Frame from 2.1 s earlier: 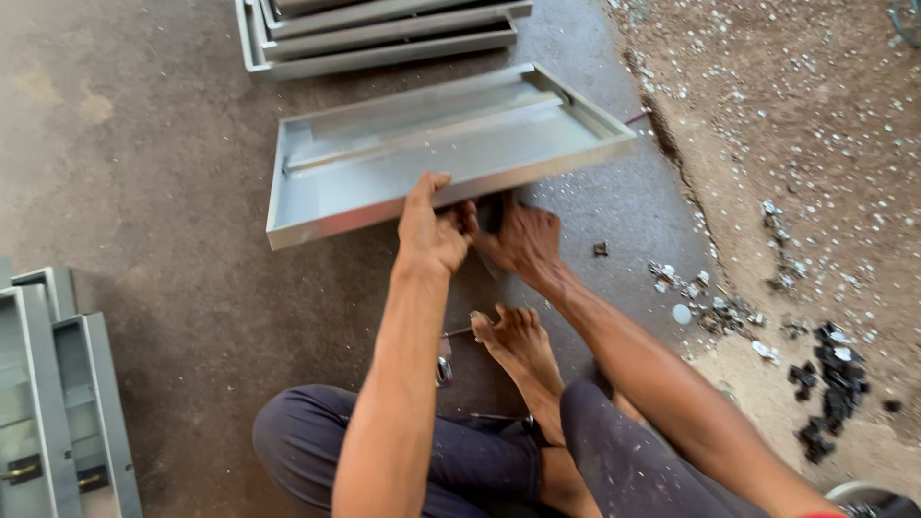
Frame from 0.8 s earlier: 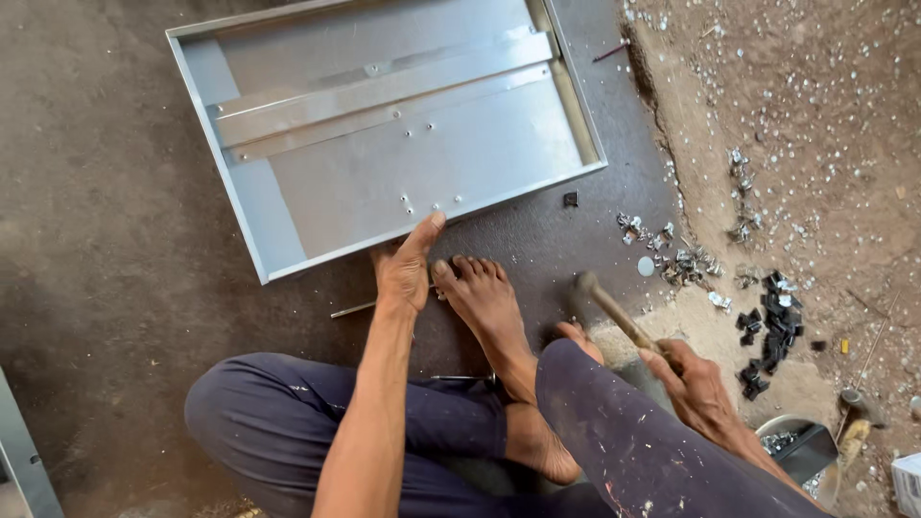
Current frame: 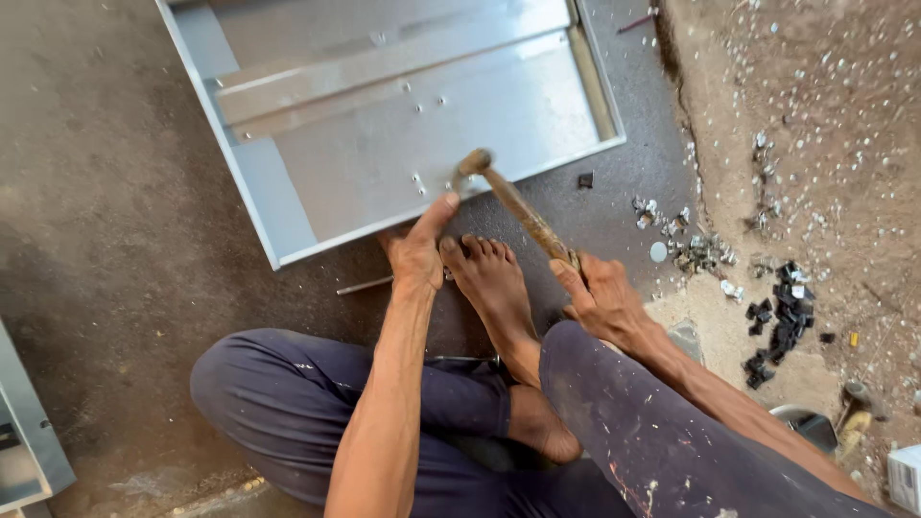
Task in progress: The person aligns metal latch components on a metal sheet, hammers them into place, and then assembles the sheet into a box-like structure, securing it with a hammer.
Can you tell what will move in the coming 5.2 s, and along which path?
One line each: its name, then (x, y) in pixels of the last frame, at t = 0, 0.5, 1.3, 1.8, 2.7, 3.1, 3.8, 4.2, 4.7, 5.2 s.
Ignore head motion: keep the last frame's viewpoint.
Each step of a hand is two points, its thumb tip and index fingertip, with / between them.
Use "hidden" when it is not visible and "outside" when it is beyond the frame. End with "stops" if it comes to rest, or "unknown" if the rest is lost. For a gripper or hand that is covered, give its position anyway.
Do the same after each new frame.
shallow sheet-metal tray panel: (391, 101) (398, 99) (433, 64) (454, 70) (479, 75) (487, 39) stops
wooden-handled hammer: (524, 216) (678, 267) (564, 95) (558, 192) (561, 211) (628, 259) stops
small metal latch bracket: (586, 180) (586, 180) (586, 180) (586, 180) (586, 180) (583, 194) (580, 217) (574, 224) stops
left hand: (453, 204)/(394, 188) (450, 205)/(398, 188) (471, 190)/(416, 185) (469, 187)/(416, 161) (469, 186)/(427, 162) (586, 205)/(598, 171) (579, 225)/(573, 213) (573, 231)/(568, 225) (569, 232)/(568, 226) (566, 224)/(567, 217)
right hand: (559, 267)/(577, 291) (597, 272)/(587, 272) (566, 175)/(582, 184) (577, 249)/(577, 262) (568, 269)/(567, 266) (640, 289)/(641, 284) (624, 225)/(624, 219) (631, 236)/(633, 227) (629, 215)/(631, 208) (586, 230)/(585, 224)

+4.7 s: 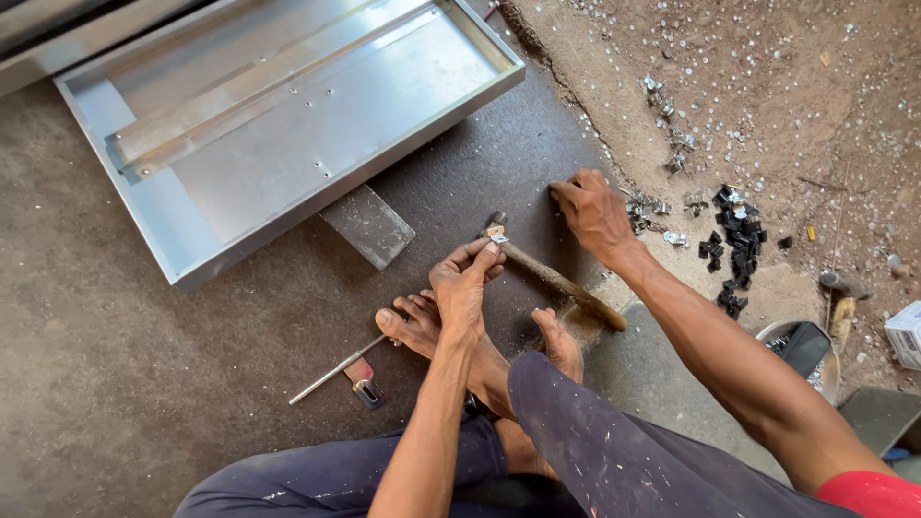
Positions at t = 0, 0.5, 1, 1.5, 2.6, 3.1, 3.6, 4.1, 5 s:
shallow sheet-metal tray panel: (291, 109) (291, 109) (291, 109) (291, 109) (291, 109) (327, 114) (250, 102) (359, 217) (332, 205)
small metal latch bracket: (498, 235) (492, 234) (486, 249) (481, 252) (470, 254) (415, 215) (196, 150) hidden hidden
left hand: (494, 248)/(493, 239) (486, 245)/(487, 234) (475, 256)/(480, 245) (469, 255)/(473, 246) (457, 254)/(457, 242) (277, 188)/(274, 125) (174, 136)/(100, 38) (368, 317)/(363, 290) (387, 305)/(392, 301)
right hand: (557, 196)/(557, 187) (507, 243)/(505, 237) (516, 244)/(506, 236) (501, 245)/(491, 236) (480, 247)/(471, 236) (434, 222)/(430, 201) (214, 153)/(209, 130) (410, 249)/(394, 251) (452, 262)/(468, 224)

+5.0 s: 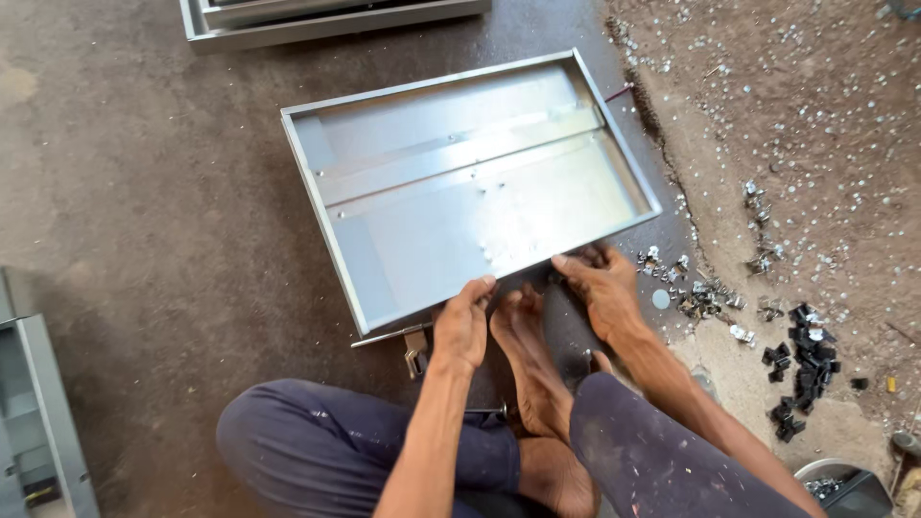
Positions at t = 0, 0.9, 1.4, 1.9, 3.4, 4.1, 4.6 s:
shallow sheet-metal tray panel: (468, 187) (480, 176) (477, 175) (477, 175) (510, 173) (494, 160) (500, 162)
wooden-handled hammer: hidden (558, 278) (607, 281) (617, 296) (599, 276) (602, 287) (582, 285)
left hand: (482, 281)/(485, 280) (500, 273)/(466, 248) (500, 276)/(472, 252) (487, 275)/(480, 262) (395, 210)/(386, 231) (429, 250)/(401, 253) (432, 255)/(400, 253)
right hand: (557, 259)/(574, 238) (595, 328)/(592, 329) (589, 320)/(607, 336) (636, 341)/(644, 355) (610, 300)/(636, 270) (613, 343)/(602, 337) (590, 318)/(599, 311)

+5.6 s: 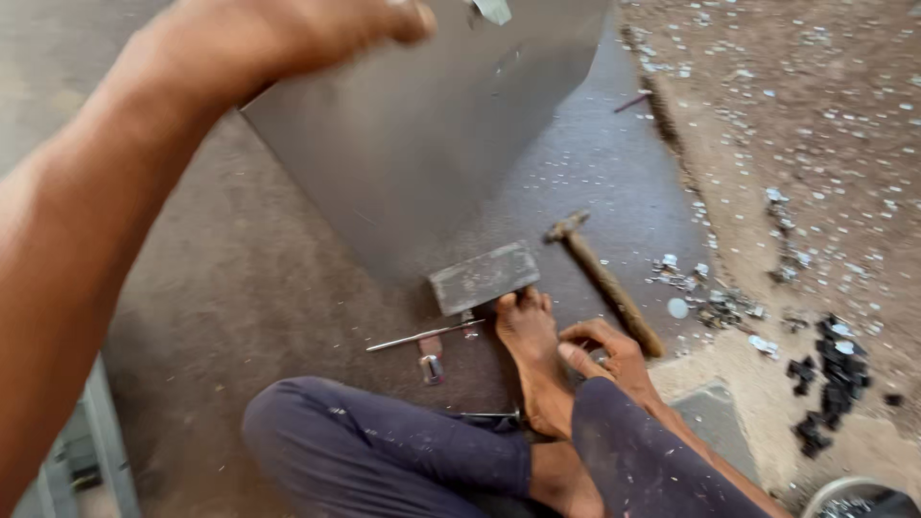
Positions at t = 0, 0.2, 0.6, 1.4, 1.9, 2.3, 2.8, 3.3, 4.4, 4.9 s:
shallow sheet-metal tray panel: (432, 101) (505, 156) (532, 165) (511, 214) (511, 214) (511, 214) (511, 214) (511, 214) (511, 214) (502, 213)
latch bolt rod with hasp: (427, 338) (427, 338) (408, 331) (393, 282) (511, 211) (486, 211) (473, 202) (476, 202) (470, 205) (463, 205)
small metal latch bracket: hidden (391, 58) (435, 148) (433, 221) (433, 221) (433, 221) hidden hidden hidden (432, 218)
small metal latch bracket: (469, 324) (469, 324) (442, 299) (387, 247) (558, 227) (539, 197) (494, 204) (500, 202) (498, 208) (495, 200)
left hand: (416, 106)/(396, 94) (374, 126)/(383, 172) (472, 325)/(468, 311) (381, 260)/(377, 249) (560, 225)/(558, 215) (533, 200)/(534, 196) (492, 205)/(484, 199) (492, 205)/(486, 200) (490, 207)/(490, 198) (450, 248)/(433, 228)
right hand: (568, 355)/(565, 337) (556, 339)/(533, 307) (610, 270)/(592, 259) (664, 290)/(666, 279) (665, 266)/(669, 263) (669, 231)/(668, 222) (508, 184)/(507, 179) (500, 186)/(495, 190) (505, 207)/(529, 179) (505, 206)/(500, 195)

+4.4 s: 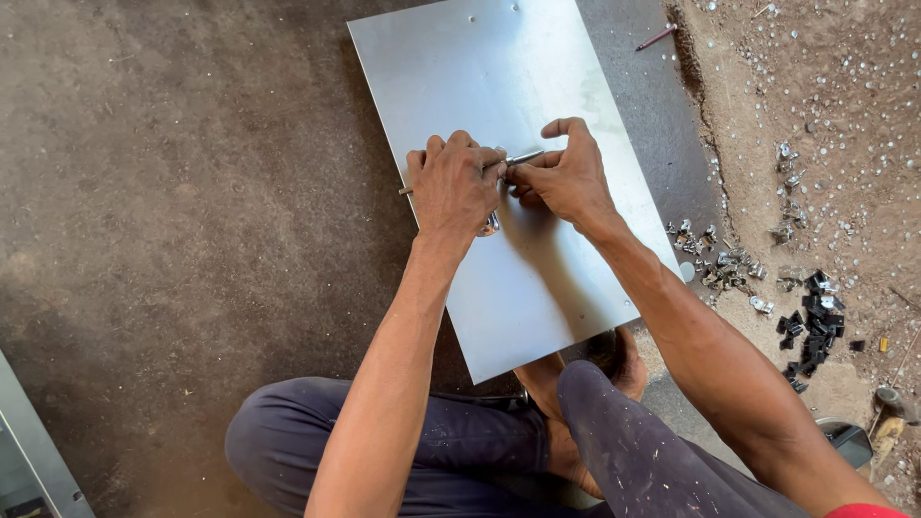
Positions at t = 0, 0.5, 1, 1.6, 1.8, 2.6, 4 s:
shallow sheet-metal tray panel: (515, 176) (513, 176) (878, 129) (503, 197) (494, 215) (412, 103) (429, 161)
wooden-handled hammer: (680, 304) (680, 304) (680, 304) (680, 304) (680, 304) (680, 304) (579, 196)
latch bolt rod with hasp: (482, 170) (471, 169) (509, 229) (557, 303) (566, 318) (456, 190) hidden
left hand: (500, 168)/(499, 156) (460, 224)/(433, 195) (902, 374)/outside (479, 356)/(485, 340) (425, 262)/(437, 241) (357, 131)/(381, 109) (418, 223)/(446, 199)
right hand: (518, 169)/(545, 132) (518, 168)/(511, 152) (811, 204)/(822, 158) (565, 227)/(527, 223) (571, 237)/(515, 234) (464, 136)/(480, 111) (607, 269)/(612, 293)

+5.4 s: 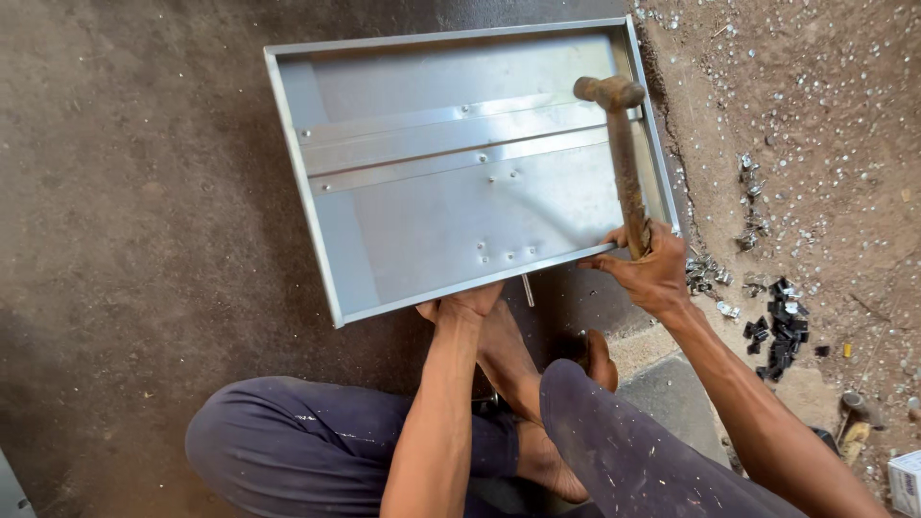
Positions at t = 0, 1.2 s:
shallow sheet-metal tray panel: (472, 165) (480, 143)
wooden-handled hammer: (626, 173) (541, 196)
latch bolt rod with hasp: (528, 289) (530, 266)
left hand: (431, 256)/(465, 224) (467, 251)/(515, 189)
right hand: (590, 259)/(615, 242) (575, 260)/(575, 282)

